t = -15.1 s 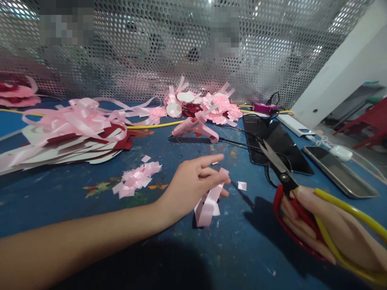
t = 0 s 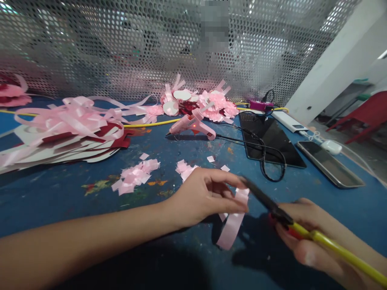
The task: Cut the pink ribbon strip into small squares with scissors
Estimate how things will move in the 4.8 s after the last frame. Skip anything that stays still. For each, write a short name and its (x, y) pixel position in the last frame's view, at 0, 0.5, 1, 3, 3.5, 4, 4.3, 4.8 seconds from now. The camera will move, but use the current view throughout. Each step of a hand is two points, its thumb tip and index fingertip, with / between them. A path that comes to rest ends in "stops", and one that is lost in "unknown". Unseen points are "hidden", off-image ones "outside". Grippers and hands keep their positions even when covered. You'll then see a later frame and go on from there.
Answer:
scissors with yellow and red handles: (296, 228) (295, 221) (294, 216) hidden hidden (245, 163) (240, 178) (235, 187)
pink ribbon strip: (233, 222) (229, 202) (231, 209) (233, 206) (224, 224) (189, 163) (193, 160) (199, 164)
left hand: (250, 214)/(252, 189) (239, 182)/(237, 178) (246, 201)/(246, 180) (250, 201)/(245, 202) (241, 211)/(255, 215) (199, 156)/(189, 156) (198, 157)/(198, 160) (203, 164)/(192, 152)

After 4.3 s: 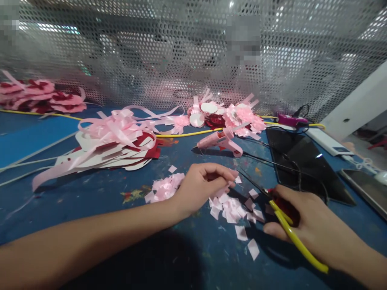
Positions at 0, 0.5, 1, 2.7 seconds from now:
scissors with yellow and red handles: (275, 207) (273, 218) (276, 225) (289, 233)
pink ribbon strip: (227, 182) (234, 187) (239, 194) (251, 214)
left hand: (233, 180)/(233, 183) (238, 189)/(226, 173) (241, 196)/(223, 176) (258, 210)/(258, 233)
right hand: (258, 223)/(279, 214) (255, 237)/(285, 229) (258, 241)/(288, 235) (324, 236)/(289, 275)

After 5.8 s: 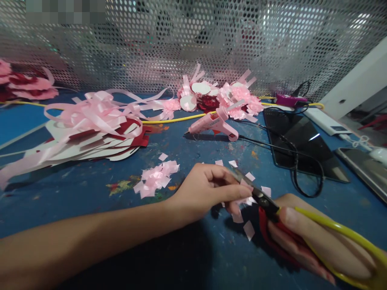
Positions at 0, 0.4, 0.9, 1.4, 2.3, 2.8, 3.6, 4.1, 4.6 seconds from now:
scissors with yellow and red handles: (279, 216) (283, 210) (308, 181) (272, 202) (266, 202) (267, 197) (298, 153) (304, 155) (304, 155)
pink ribbon strip: (244, 191) (245, 184) (240, 172) (232, 164) (234, 165) (230, 169) hidden hidden hidden
pile of small pink ribbon squares: (237, 208) (237, 208) (237, 208) (237, 208) (237, 208) (237, 208) (237, 208) (239, 207) (227, 198)
left hand: (254, 193)/(245, 195) (255, 186)/(245, 192) (240, 175)/(242, 164) (232, 170)/(218, 153) (234, 170)/(211, 157) (236, 172)/(212, 159) (239, 178)/(238, 168) (261, 268)/(262, 194) (196, 207)/(191, 160)
right hand: (272, 206)/(297, 258) (278, 200)/(294, 255) (319, 170)/(317, 226) (249, 214)/(275, 201) (241, 217)/(268, 203) (247, 198)/(273, 201) (300, 153)/(311, 156) (247, 218)/(246, 174) (252, 220)/(244, 181)

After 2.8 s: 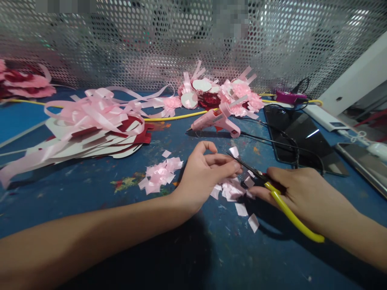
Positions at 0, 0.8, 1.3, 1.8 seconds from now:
scissors with yellow and red handles: (271, 189) (299, 148) (306, 148) (306, 148)
pile of small pink ribbon squares: (232, 189) (232, 189) (240, 198) (230, 192)
left hand: (241, 166)/(216, 154) (243, 172)/(241, 162) (267, 257)/(265, 187) (202, 201)/(195, 156)
right hand: (251, 192)/(275, 194) (301, 148)/(310, 151) (252, 210)/(249, 169) (256, 213)/(247, 175)

